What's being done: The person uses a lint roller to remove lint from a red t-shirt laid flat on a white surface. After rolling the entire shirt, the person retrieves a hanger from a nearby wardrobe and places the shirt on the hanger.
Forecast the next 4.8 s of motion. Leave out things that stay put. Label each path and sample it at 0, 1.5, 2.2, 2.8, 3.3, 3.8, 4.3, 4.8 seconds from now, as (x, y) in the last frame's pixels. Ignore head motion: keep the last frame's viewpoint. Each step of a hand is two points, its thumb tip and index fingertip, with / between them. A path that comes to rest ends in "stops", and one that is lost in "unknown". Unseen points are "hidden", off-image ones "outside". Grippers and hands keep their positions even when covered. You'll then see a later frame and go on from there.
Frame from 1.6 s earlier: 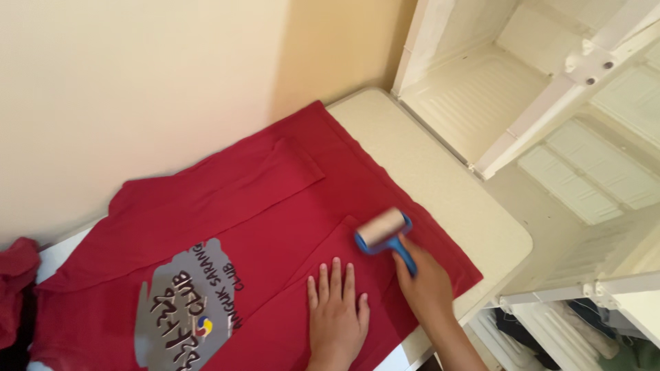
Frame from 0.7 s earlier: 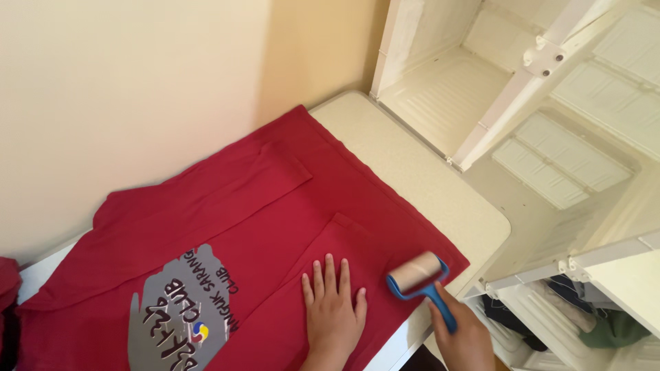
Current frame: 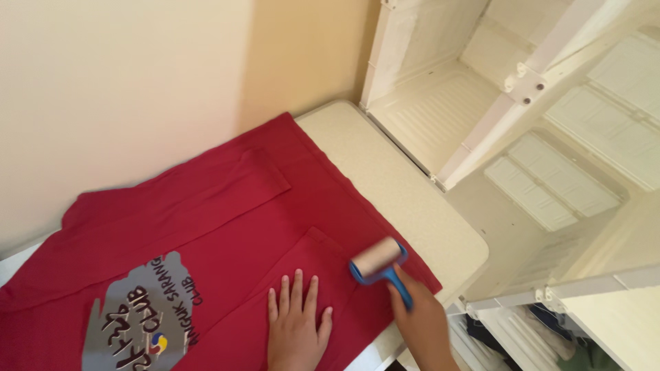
blue lint roller: (383, 267) (443, 299) (408, 203) (407, 198) (406, 187) stops
left hand: (328, 309)/(312, 275) (370, 294)/(358, 262) (404, 294)/(396, 265) (407, 294)/(401, 264) (476, 301)/(480, 273) outside outside outside
right hand: (392, 290)/(399, 269) (452, 325)/(463, 302) (422, 217)/(429, 201) (429, 234)/(451, 204) (507, 298)/(528, 275) outside outside outside

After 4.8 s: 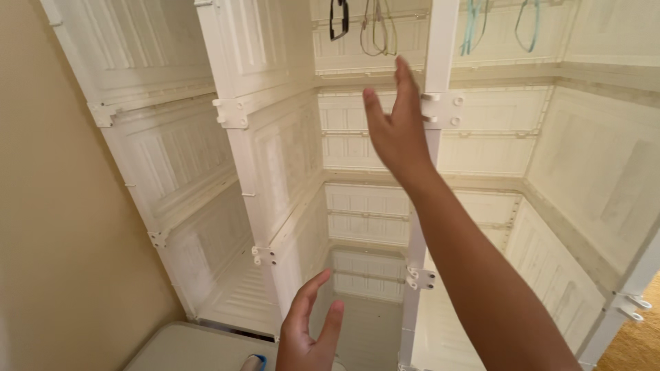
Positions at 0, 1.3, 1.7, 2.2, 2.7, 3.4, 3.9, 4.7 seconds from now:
yellow wire hanger: (388, 28) (381, 8) (384, 27) (366, 127) (210, 322) hidden hidden hidden
left hand: (339, 303)/(328, 273) (328, 318)/(319, 290) (327, 319)/(317, 290) (320, 328)/(311, 300) outside unknown
right hand: (369, 91)/(402, 61) (380, 37)/(373, 48) (373, 63)/(368, 73) (356, 241)/(354, 235) outside outside outside unknown

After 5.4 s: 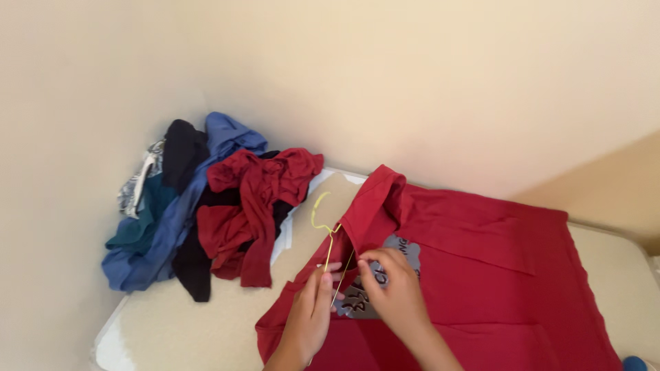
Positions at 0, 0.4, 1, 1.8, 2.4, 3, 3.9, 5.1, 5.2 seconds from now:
red printed t-shirt: (454, 278) (464, 284) (453, 299) (450, 298) (477, 302) (489, 324) (483, 338) outside outside
yellow wire hanger: (335, 250) (374, 264) (407, 278) (424, 243) (427, 273) (471, 297) outside outside outside
left hand: (326, 274)/(339, 266) (368, 298)/(369, 281) (341, 297)/(326, 276) (330, 332)/(327, 327) (393, 354)/(388, 317) (482, 361)/(481, 345) outside outside outside
right hand: (363, 264)/(366, 255) (368, 271)/(370, 241) (421, 254)/(414, 241) (447, 225)/(445, 215) (436, 276)/(429, 265) outside/(496, 338) outside outside outside

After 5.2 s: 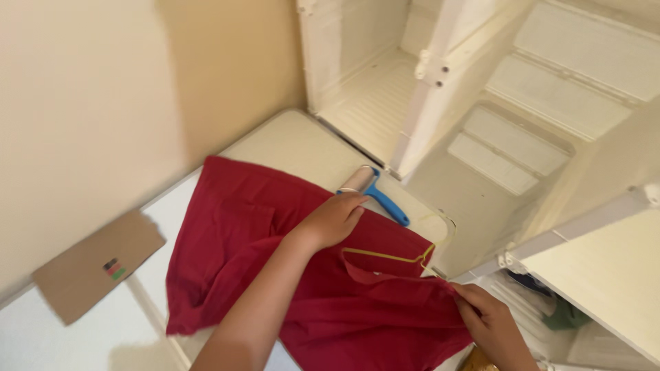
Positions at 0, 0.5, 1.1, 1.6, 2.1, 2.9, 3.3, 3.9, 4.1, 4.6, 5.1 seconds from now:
blue lint roller: (366, 188) (354, 187) (280, 190) (290, 202) stops
red printed t-shirt: (315, 283) (367, 291) (441, 271) (445, 271) (413, 273) (430, 268) (440, 263) (554, 210) (542, 206) (545, 175) (584, 169)
yellow wire hanger: (415, 260) (447, 259) (652, 295) (634, 271) (506, 261) (527, 240) (541, 209) outside outside outside outside
left hand: (361, 210)/(367, 198) (384, 210)/(386, 195) (310, 210)/(309, 191) (343, 224)/(339, 202) (476, 184)/(461, 163) (494, 190)/(502, 182) (531, 188)/(543, 176) (530, 190)/(531, 159) (439, 193)/(426, 174) (452, 239)/(429, 222) (480, 220)/(476, 196)
right hand: (461, 303)/(452, 287) (533, 338)/(533, 316) outside (584, 365)/(599, 346) (496, 351)/(502, 327) (514, 317)/(525, 285) (520, 281)/(529, 254) outside outside outside outside

